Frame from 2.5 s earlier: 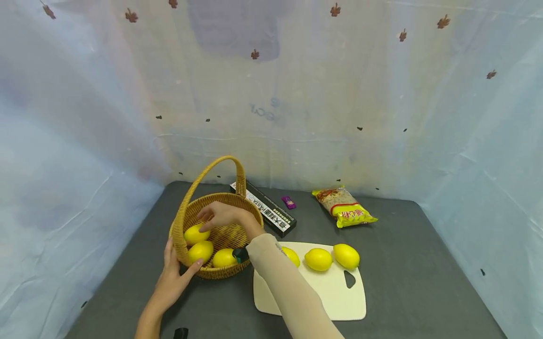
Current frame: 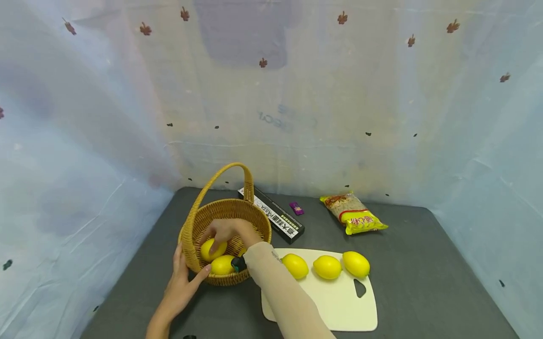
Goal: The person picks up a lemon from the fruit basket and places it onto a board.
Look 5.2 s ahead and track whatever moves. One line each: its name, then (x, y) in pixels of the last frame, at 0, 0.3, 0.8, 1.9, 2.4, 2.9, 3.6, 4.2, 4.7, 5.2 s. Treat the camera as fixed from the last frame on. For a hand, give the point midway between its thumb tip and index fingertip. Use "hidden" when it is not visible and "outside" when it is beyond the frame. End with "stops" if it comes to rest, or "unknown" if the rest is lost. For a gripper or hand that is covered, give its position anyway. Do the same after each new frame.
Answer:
yellow lemon: (213, 250) (216, 246) (223, 246) (245, 237) (257, 235) (273, 236) (315, 248) (340, 274) (352, 291) (351, 301)
right hand: (199, 251) (202, 245) (210, 244) (232, 235) (244, 232) (262, 233) (305, 244) (331, 271) (342, 289) (341, 298)

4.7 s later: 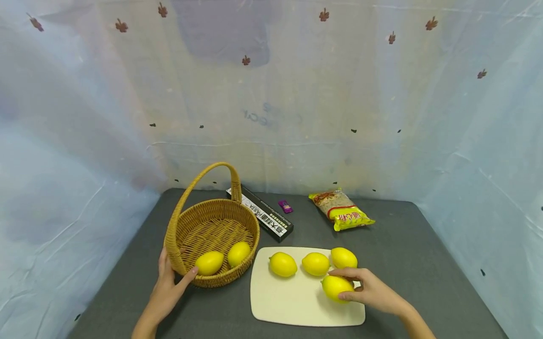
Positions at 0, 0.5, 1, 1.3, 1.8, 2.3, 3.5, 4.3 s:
yellow lemon: (338, 288) (337, 298) (337, 301) (336, 302) (343, 308) stops
right hand: (331, 286) (330, 294) (330, 296) (331, 295) (333, 286) (329, 274) (226, 245) (208, 256)

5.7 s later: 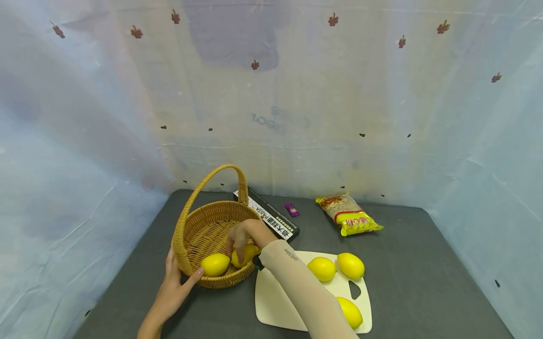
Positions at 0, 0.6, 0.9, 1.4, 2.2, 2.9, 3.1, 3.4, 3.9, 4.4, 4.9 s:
yellow lemon: (244, 256) (243, 256) (242, 256) (239, 245) (258, 248) (280, 267) (292, 274) (305, 286) (312, 306) (314, 310) (316, 311)
right hand: (229, 263) (227, 262) (227, 259) (223, 246) (240, 247) (267, 264) (276, 270) (289, 281) (297, 306) (302, 315) (305, 317)

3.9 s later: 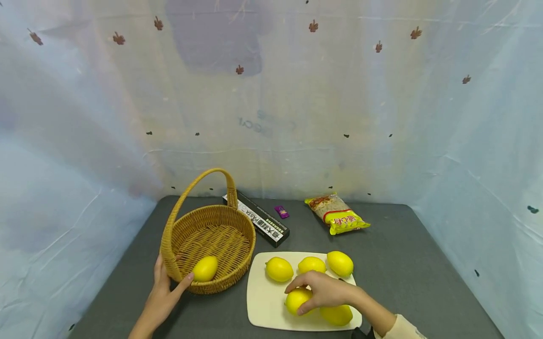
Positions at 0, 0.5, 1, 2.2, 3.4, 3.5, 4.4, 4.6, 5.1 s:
right hand: (288, 306) (294, 314) (296, 315) (270, 279) (204, 254) (200, 251) (190, 269) (190, 272) (187, 277)

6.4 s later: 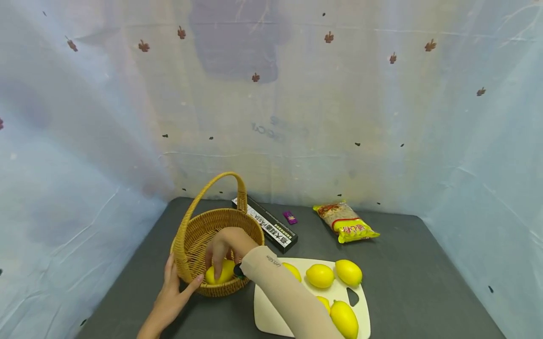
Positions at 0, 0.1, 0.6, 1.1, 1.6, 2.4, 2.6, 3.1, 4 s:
yellow lemon: (220, 272) (219, 272) (222, 269) (226, 270) (230, 271) (249, 282) (254, 284) (271, 296) (283, 310)
right hand: (205, 278) (205, 276) (210, 271) (213, 271) (220, 273) (238, 284) (244, 287) (263, 297) (274, 309)

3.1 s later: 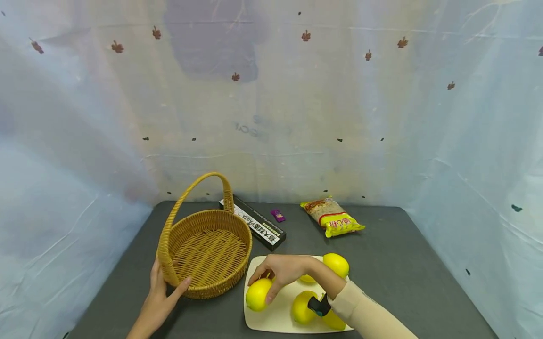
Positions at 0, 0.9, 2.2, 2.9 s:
yellow lemon: (260, 294) (273, 308) (274, 310) (277, 316)
right hand: (252, 295) (264, 307) (269, 312) (268, 315)

